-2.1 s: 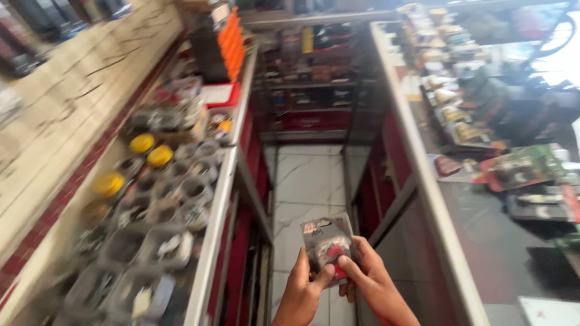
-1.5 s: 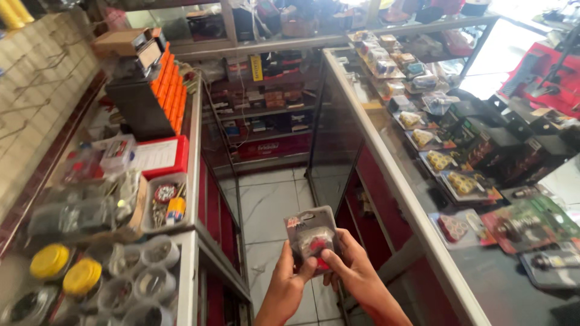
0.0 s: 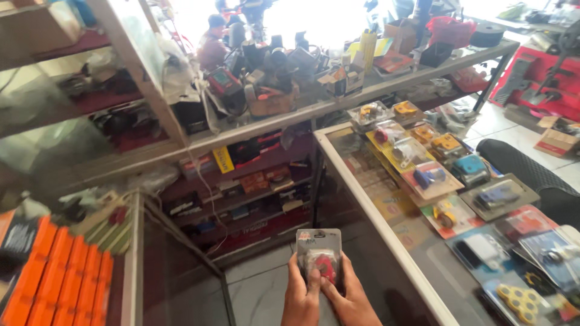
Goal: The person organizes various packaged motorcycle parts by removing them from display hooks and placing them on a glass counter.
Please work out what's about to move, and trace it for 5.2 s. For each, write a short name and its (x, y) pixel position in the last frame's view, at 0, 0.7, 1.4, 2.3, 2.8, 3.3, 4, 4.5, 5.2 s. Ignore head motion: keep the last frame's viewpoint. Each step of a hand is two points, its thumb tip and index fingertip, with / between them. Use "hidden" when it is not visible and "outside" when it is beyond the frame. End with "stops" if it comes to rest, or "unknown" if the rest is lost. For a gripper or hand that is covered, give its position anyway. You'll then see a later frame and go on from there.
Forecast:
gray blister pack with bright red part: (320, 259) (329, 241) (358, 174) (368, 165) (370, 161) (365, 163) (324, 167) hidden hidden
left hand: (314, 267)/(301, 248) (321, 240)/(308, 221) (350, 170)/(349, 160) (364, 171)/(363, 159) (363, 174)/(365, 157) (353, 181)/(360, 160) (355, 244)/(366, 233) outside outside
right hand: (321, 280)/(332, 248) (324, 267)/(343, 238) (350, 192)/(385, 176) (360, 182)/(385, 174) (366, 179)/(389, 172) (364, 185)/(384, 177) (360, 263)/(380, 257) outside outside

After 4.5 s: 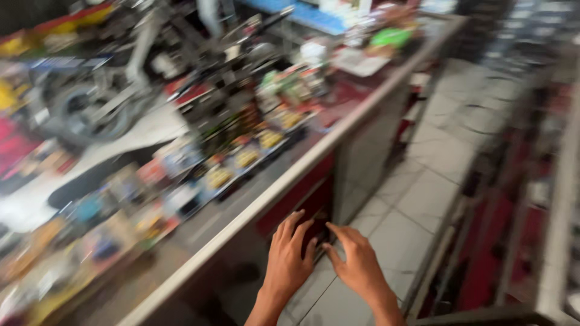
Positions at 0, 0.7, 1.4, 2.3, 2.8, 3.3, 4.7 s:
left hand: (314, 243)/(309, 222) (391, 246)/(398, 229) (414, 183)/(419, 177) (501, 125)/(510, 118) (514, 103)/(523, 95) (519, 86)/(525, 79) outside
right hand: (324, 246)/(328, 224) (410, 254)/(418, 240) (438, 181)/(444, 178) (531, 121)/(536, 120) (541, 101)/(548, 99) (558, 64)/(567, 58) outside

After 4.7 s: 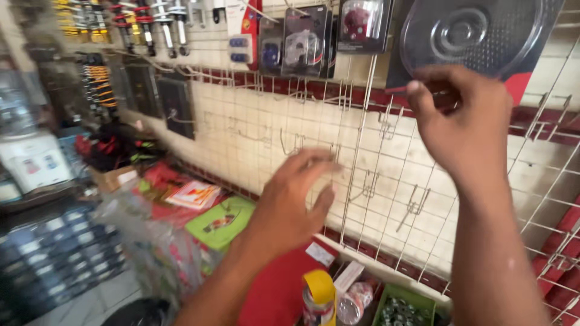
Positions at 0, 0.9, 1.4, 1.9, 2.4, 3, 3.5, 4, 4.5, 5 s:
gray blister pack with crimson and silver part: (364, 23) outside outside outside outside (317, 30) (299, 130) (200, 273) outside hidden
left hand: (332, 191)/(337, 169) outside outside outside outside (320, 49)/(321, 48) (297, 148)/(293, 138) (209, 287)/(195, 266) outside unknown
right hand: (413, 85)/(418, 74) (340, 21)/(368, 10) outside outside outside (335, 52)/(343, 40) (311, 153)/(312, 136) (223, 286)/(218, 256) outside unknown

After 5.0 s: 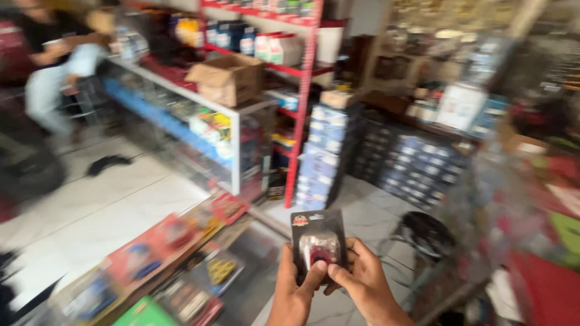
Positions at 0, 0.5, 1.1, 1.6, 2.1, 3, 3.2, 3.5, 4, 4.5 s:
gray blister pack with crimson and silver part: (319, 246) outside outside hidden hidden hidden hidden hidden hidden hidden
left hand: (324, 262)/(314, 251) outside outside unknown
right hand: (333, 265)/(331, 249) outside outside unknown

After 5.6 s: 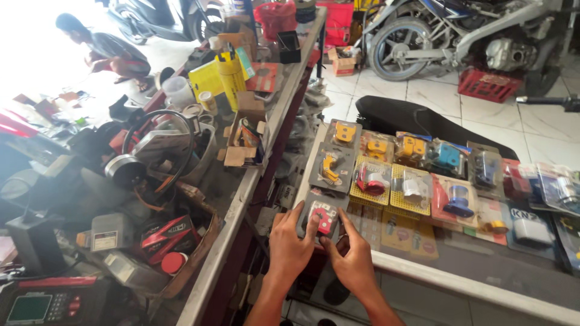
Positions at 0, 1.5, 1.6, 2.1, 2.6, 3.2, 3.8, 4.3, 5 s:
gray blister pack with crimson and silver part: (322, 218) (317, 247) (317, 247) hidden hidden hidden hidden hidden hidden
left hand: (316, 218)/(300, 202) (398, 317)/(399, 307) outside outside outside outside outside unknown
right hand: (321, 241)/(340, 208) (411, 315)/(424, 297) outside outside outside outside unknown

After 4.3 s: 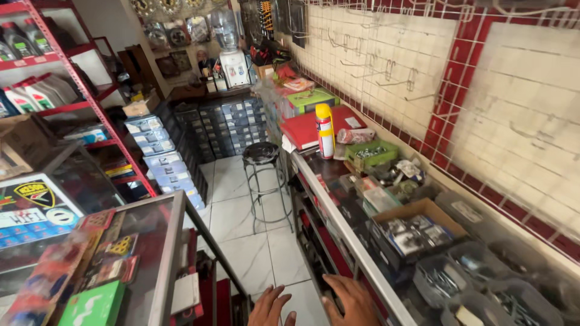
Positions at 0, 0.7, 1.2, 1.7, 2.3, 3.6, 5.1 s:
dark blister pack with red rectangular part: hidden outside outside outside outside outside (326, 3)
left hand: (290, 308)/(287, 296) (275, 203)/(271, 191) (269, 146)/(266, 130) (283, 62)/(282, 47) (300, 9)/outside outside (293, 2)/outside
right hand: (327, 300)/(326, 278) (285, 190)/(287, 174) (275, 125)/(277, 112) (298, 42)/(298, 31) outside outside (294, 4)/outside

